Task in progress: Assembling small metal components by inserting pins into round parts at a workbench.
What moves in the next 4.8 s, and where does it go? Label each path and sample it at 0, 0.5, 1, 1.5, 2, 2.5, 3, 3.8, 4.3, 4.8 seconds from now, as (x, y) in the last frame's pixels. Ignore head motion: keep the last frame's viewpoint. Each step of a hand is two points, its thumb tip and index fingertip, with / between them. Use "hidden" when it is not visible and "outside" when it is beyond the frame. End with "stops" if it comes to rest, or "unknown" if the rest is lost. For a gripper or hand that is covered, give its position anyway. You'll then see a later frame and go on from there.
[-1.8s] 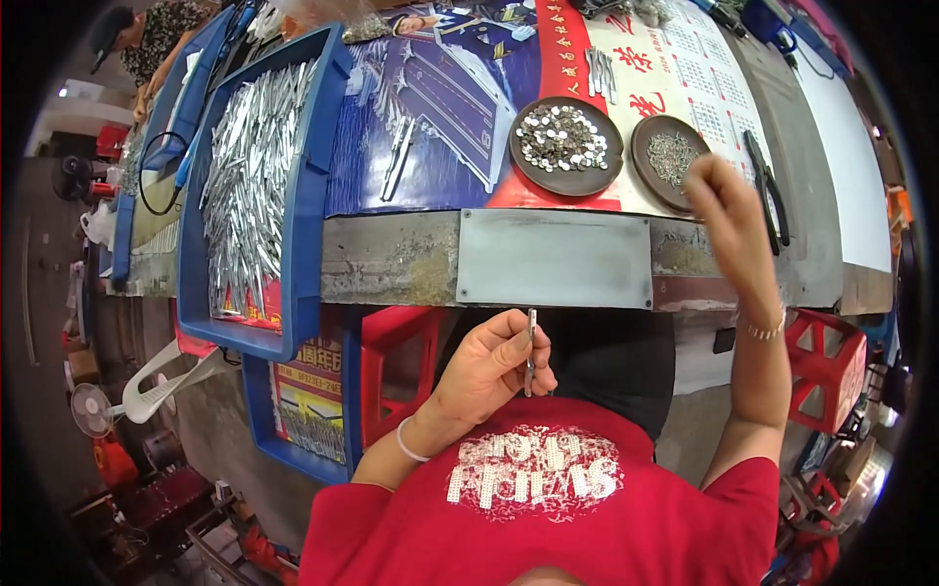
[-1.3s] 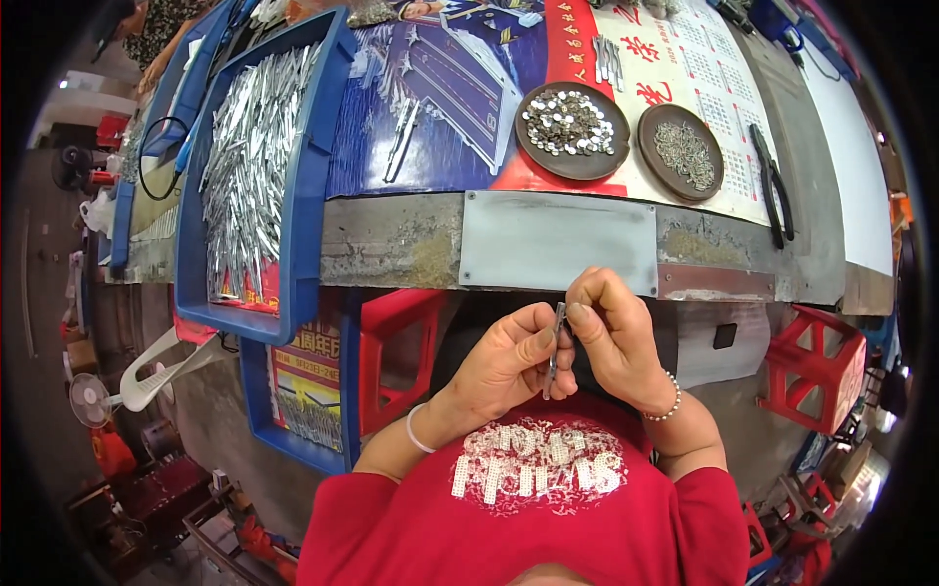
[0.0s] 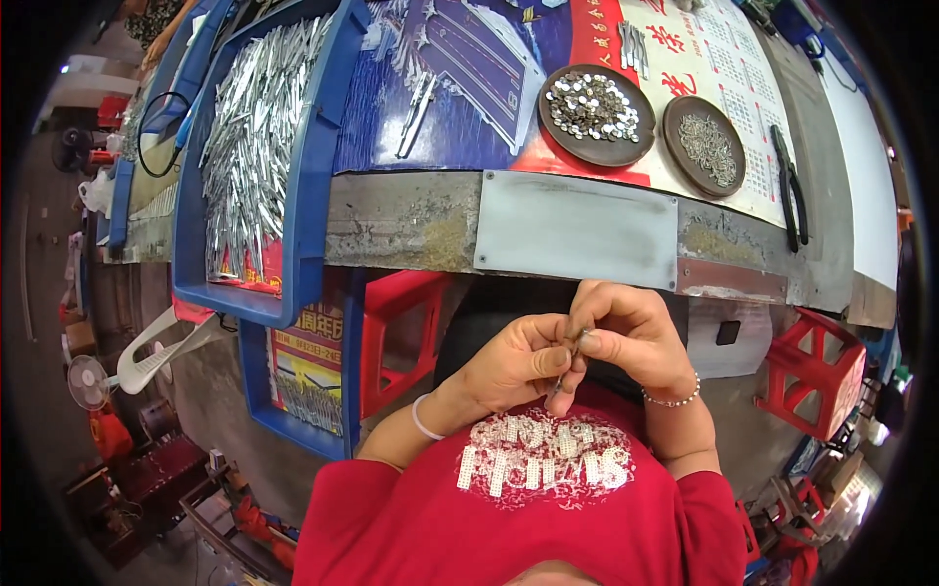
slim silver metal strip: (566, 366) (555, 355) (553, 339) (542, 329) (517, 305) (532, 296) (565, 302) (565, 305) (566, 311) (613, 333)
small round metal part: hidden hidden hidden hidden hidden hidden (575, 285) (573, 291) (570, 305) (617, 330)
left hand: (561, 344)/(570, 355) (544, 304)/(579, 337) (564, 322)/(578, 317) (543, 329)/(550, 322) (516, 315)/(520, 301) (529, 304)/(541, 282) (558, 322)/(571, 289) (555, 322)/(570, 289) (563, 332)/(565, 301) (599, 354)/(612, 334)
right hand: (583, 335)/(587, 341) (583, 323)/(580, 327) (703, 288)/(595, 288) (639, 249)/(640, 241) (610, 173)/(607, 144) (567, 307)/(572, 292) (572, 309)/(586, 300) (570, 310)/(583, 306) (570, 310)/(578, 297) (600, 332)/(614, 330)

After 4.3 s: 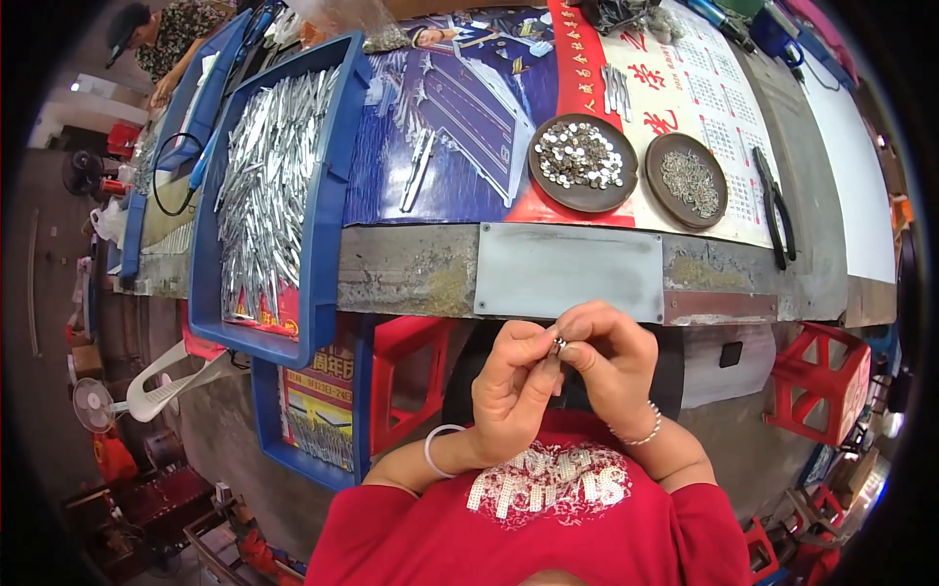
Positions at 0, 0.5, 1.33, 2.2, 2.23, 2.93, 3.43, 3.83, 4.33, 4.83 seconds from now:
slim silver metal strip: (558, 349) (600, 366) (595, 370) (558, 385) (556, 375) (580, 392) (563, 383) (572, 388) (521, 389) (531, 362)
small round metal part: (560, 343) (603, 363) (598, 368) (561, 381) (559, 371) (583, 391) (565, 380) (575, 387) (524, 389) hidden
left hand: (555, 368)/(555, 340) (589, 385)/(598, 367) (582, 385)/(595, 367) (554, 397)/(551, 383) (553, 391)/(550, 375) (571, 396)/(567, 386) (559, 395)/(556, 386) (562, 393)/(562, 375) (526, 403)/(509, 401) (521, 374)/(518, 358)
right hand: (561, 347)/(568, 335) (587, 366)/(601, 363) (579, 374)/(598, 368) (564, 376)/(631, 312) (562, 366)/(615, 307) (599, 327)/(651, 277) (553, 392)/(570, 391) (555, 379)/(600, 329) (527, 409)/(548, 392) (578, 333)/(604, 313)

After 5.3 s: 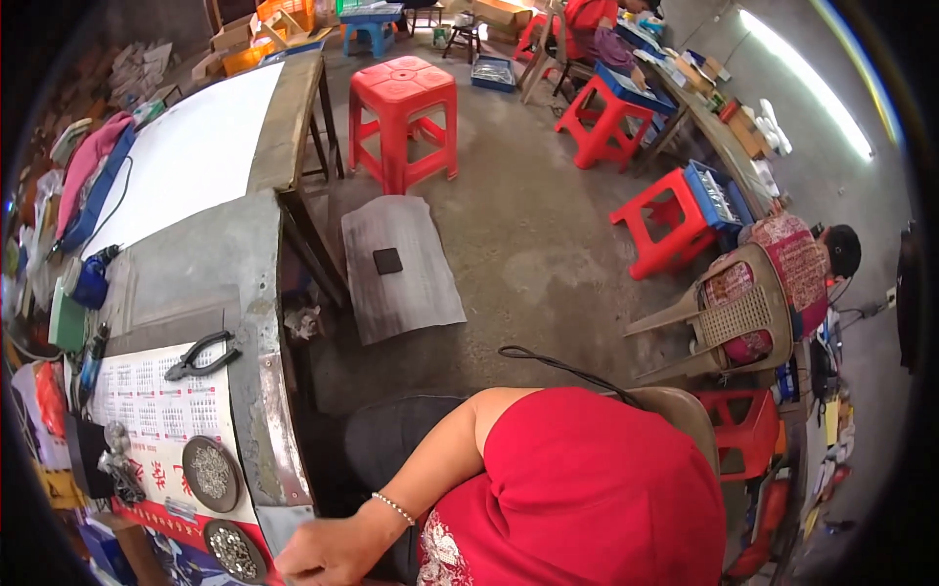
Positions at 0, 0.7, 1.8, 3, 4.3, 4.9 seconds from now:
slim silver metal strip: outside (342, 577) hidden hidden hidden hidden
left hand: outside (359, 579)/(343, 585) (229, 582)/(225, 576) outside outside (199, 559)/(198, 554)
right hand: outside/(309, 582) (332, 579)/(331, 565) (451, 517)/(437, 502) (378, 528)/(390, 522) outside (312, 539)/(305, 539)

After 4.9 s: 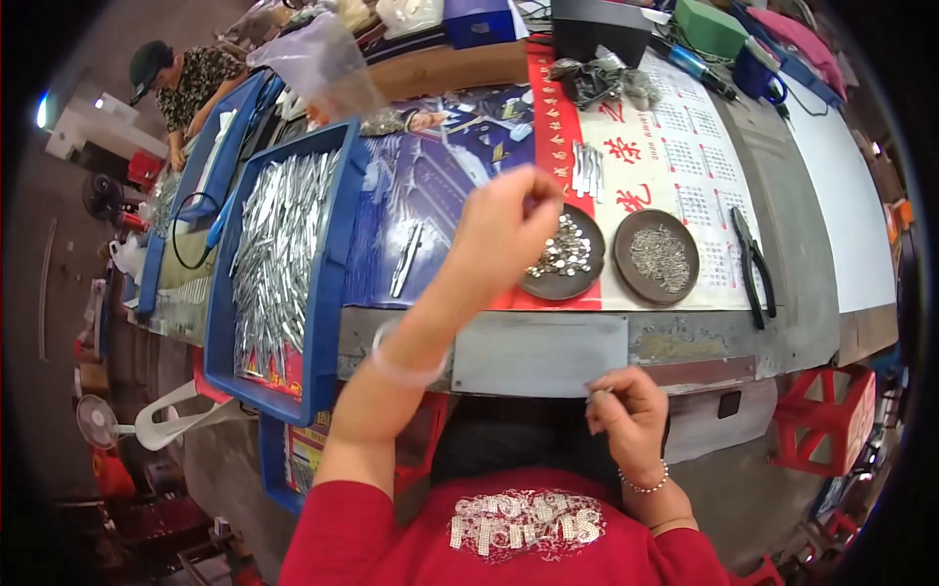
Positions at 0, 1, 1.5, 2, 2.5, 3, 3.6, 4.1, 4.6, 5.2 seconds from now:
slim silver metal strip: hidden (623, 427) (572, 453) (557, 452) (567, 468) (562, 462) (553, 464) (557, 456) (554, 456) (549, 464)
small round metal part: hidden (571, 380) (554, 459) (545, 459) (557, 471) (553, 469) (547, 467) stops
left hand: (555, 203)/(553, 198) (551, 406)/(572, 387) (540, 458)/(551, 467) (535, 457)/(547, 462) (545, 469)/(554, 469) (555, 464)/(555, 471) (548, 477)/(553, 483) (540, 463)/(544, 468) (544, 462)/(542, 462) (540, 468)/(541, 472)
right hand: (594, 398)/(594, 388) (618, 431)/(631, 416) (574, 451)/(577, 444) (562, 447)/(567, 440) (556, 470)/(571, 461) (563, 447)/(574, 463) (556, 447)/(572, 466) (563, 445)/(572, 460) (559, 436)/(567, 462) (542, 457)/(561, 468)

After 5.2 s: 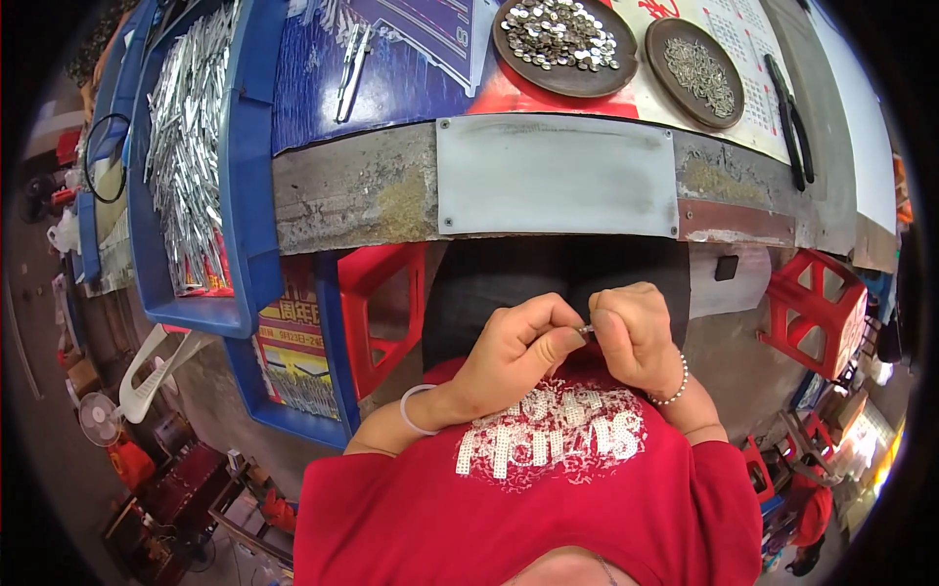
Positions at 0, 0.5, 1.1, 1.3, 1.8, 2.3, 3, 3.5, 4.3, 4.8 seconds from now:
slim silver metal strip: (588, 331) (602, 313) (592, 338) (584, 346) (592, 290) (572, 253) (571, 259) (561, 256) (525, 191) (526, 212)
small round metal part: (584, 331) (586, 321) (587, 340) (580, 346) (578, 302) hidden hidden hidden hidden hidden
left hand: (578, 338)/(576, 343) (583, 332)/(578, 326) (581, 346)/(577, 346) (586, 351)/(575, 343) (568, 313)/(575, 296) (556, 296)/(564, 260) (549, 297)/(556, 278) (544, 269)/(550, 244) (513, 235)/(506, 182) (514, 264)/(506, 230)
right hand: (583, 323)/(604, 337) (646, 280)/(608, 330) (588, 329)/(605, 337) (585, 323)/(599, 342) (636, 266)/(601, 289) (565, 265)/(580, 269) (559, 272)/(571, 275) (572, 233)/(580, 256) (525, 226)/(537, 197) (519, 232)/(529, 217)

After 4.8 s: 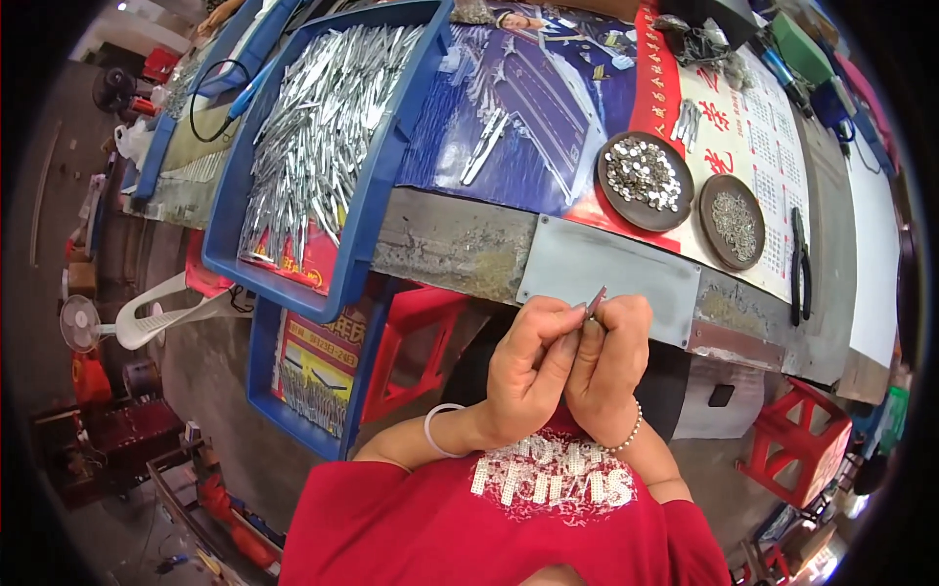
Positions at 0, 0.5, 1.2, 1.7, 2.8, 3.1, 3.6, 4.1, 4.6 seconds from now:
slim silver metal strip: (593, 306) (488, 137) (479, 149) stops
slim silver metal strip: hidden hidden hidden hidden (612, 316) (605, 308) (619, 330) (626, 324) (630, 346)
left hand: (574, 340)/(580, 314) (460, 136)/(461, 126) (300, 247)/(287, 246) (274, 231)/(269, 228) (623, 305)/(635, 316) (599, 287)/(628, 306) (609, 307)/(621, 337) (611, 319)/(612, 342) (618, 345)/(610, 362)
right hand: (584, 319)/(595, 310) (583, 317)/(576, 318) (509, 380)/(512, 372) (540, 403)/(545, 389) (751, 244)/(758, 235) (755, 231)/(758, 233) (646, 340)/(658, 335) (634, 335)/(643, 337) (624, 359)/(637, 356)

